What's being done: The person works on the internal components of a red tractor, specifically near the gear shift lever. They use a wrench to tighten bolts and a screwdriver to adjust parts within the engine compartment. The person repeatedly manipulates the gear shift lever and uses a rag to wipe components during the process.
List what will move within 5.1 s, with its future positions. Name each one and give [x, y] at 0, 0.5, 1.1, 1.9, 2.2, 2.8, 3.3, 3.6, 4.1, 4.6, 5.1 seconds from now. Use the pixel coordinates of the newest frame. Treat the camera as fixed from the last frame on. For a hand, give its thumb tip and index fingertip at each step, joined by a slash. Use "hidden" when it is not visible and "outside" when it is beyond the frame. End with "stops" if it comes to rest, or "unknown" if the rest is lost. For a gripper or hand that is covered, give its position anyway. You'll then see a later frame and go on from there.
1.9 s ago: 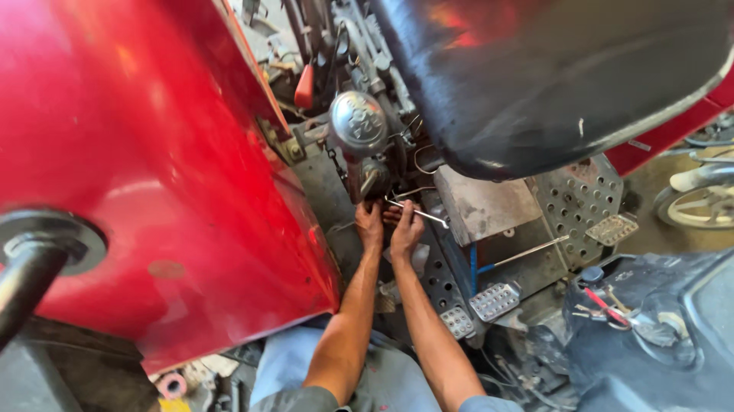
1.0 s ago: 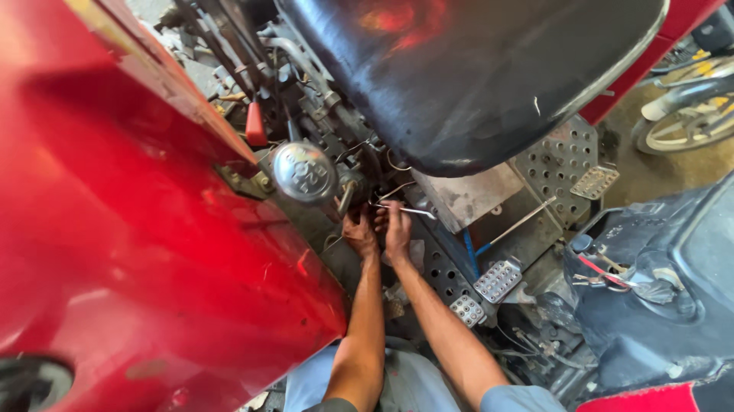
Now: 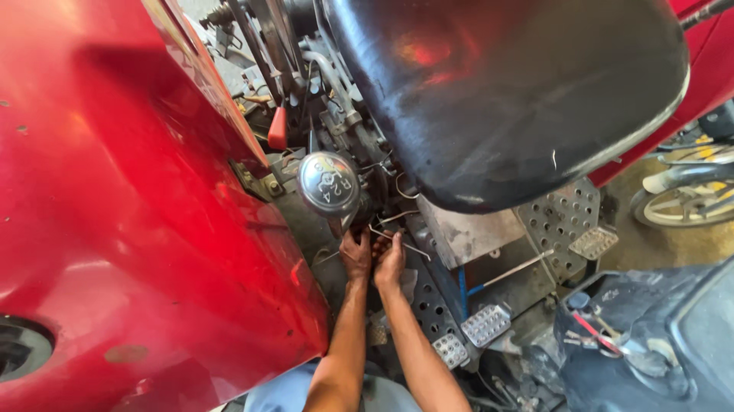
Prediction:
silver ring wrench: [400, 243] [399, 252] [381, 251] [378, 240] [395, 246] [394, 250] [395, 244] [385, 244] [394, 253] [394, 250] [377, 248]
left hand: [365, 226]/[358, 223] [354, 235]/[328, 216] [362, 233]/[332, 217] [363, 231]/[349, 223] [360, 231]/[352, 226] [361, 234]/[338, 220] [361, 233]/[345, 221] [361, 231]/[345, 220] [354, 236]/[348, 225] [353, 231]/[347, 224] [358, 232]/[351, 228]
right hand: [401, 233]/[387, 232] [395, 244]/[383, 243] [366, 242]/[368, 237] [365, 235]/[368, 230] [393, 236]/[381, 233] [392, 242]/[379, 238] [378, 237]/[373, 237] [375, 238]/[372, 235] [391, 240]/[379, 237] [386, 244]/[376, 240] [362, 239]/[363, 236]

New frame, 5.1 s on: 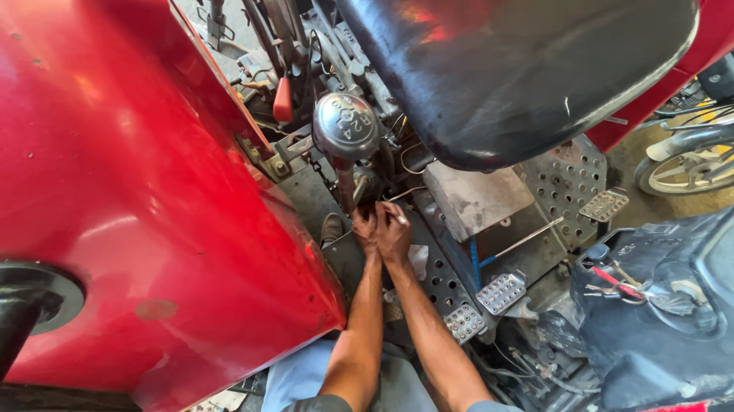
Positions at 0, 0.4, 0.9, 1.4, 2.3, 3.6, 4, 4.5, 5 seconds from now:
silver ring wrench: [393, 214] [370, 199] [410, 211] [408, 218] [396, 206] [368, 208] [347, 210] [333, 209] [351, 206]
right hand: [379, 206]/[379, 203] [367, 197]/[371, 193] [406, 206]/[397, 204] [404, 208]/[395, 208] [385, 200]/[381, 200] [359, 204]/[362, 197] [346, 211]/[349, 200] [344, 210]/[334, 198] [353, 205]/[352, 199]

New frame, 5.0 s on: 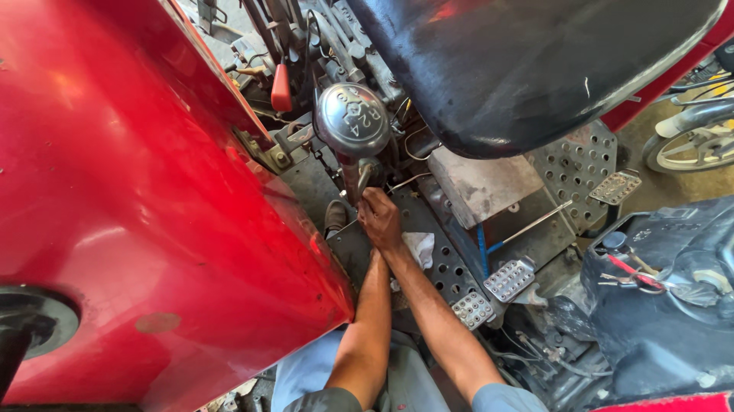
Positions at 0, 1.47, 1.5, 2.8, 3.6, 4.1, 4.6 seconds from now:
silver ring wrench: [360, 199] [419, 205] [420, 205] [417, 208] [407, 195] stops
right hand: [363, 198]/[361, 192] [421, 200]/[413, 198] [419, 200]/[411, 198] [411, 200]/[405, 200] [390, 190]/[390, 189] [394, 189]/[392, 188] [398, 187]/[393, 184]

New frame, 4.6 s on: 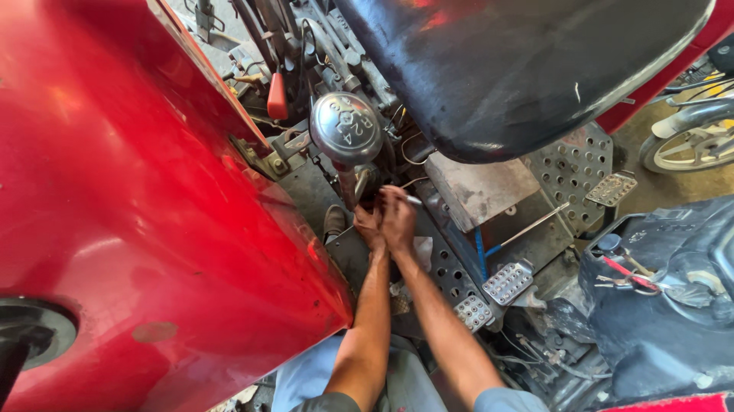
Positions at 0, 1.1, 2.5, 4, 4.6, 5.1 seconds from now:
silver ring wrench: [401, 197] [415, 205] [414, 207] [409, 198] [419, 204] [366, 215]
right hand: [393, 193]/[387, 191] [405, 201]/[396, 200] [412, 202]/[399, 202] [403, 194]/[393, 192] [407, 200]/[395, 200] [358, 209]/[370, 200]

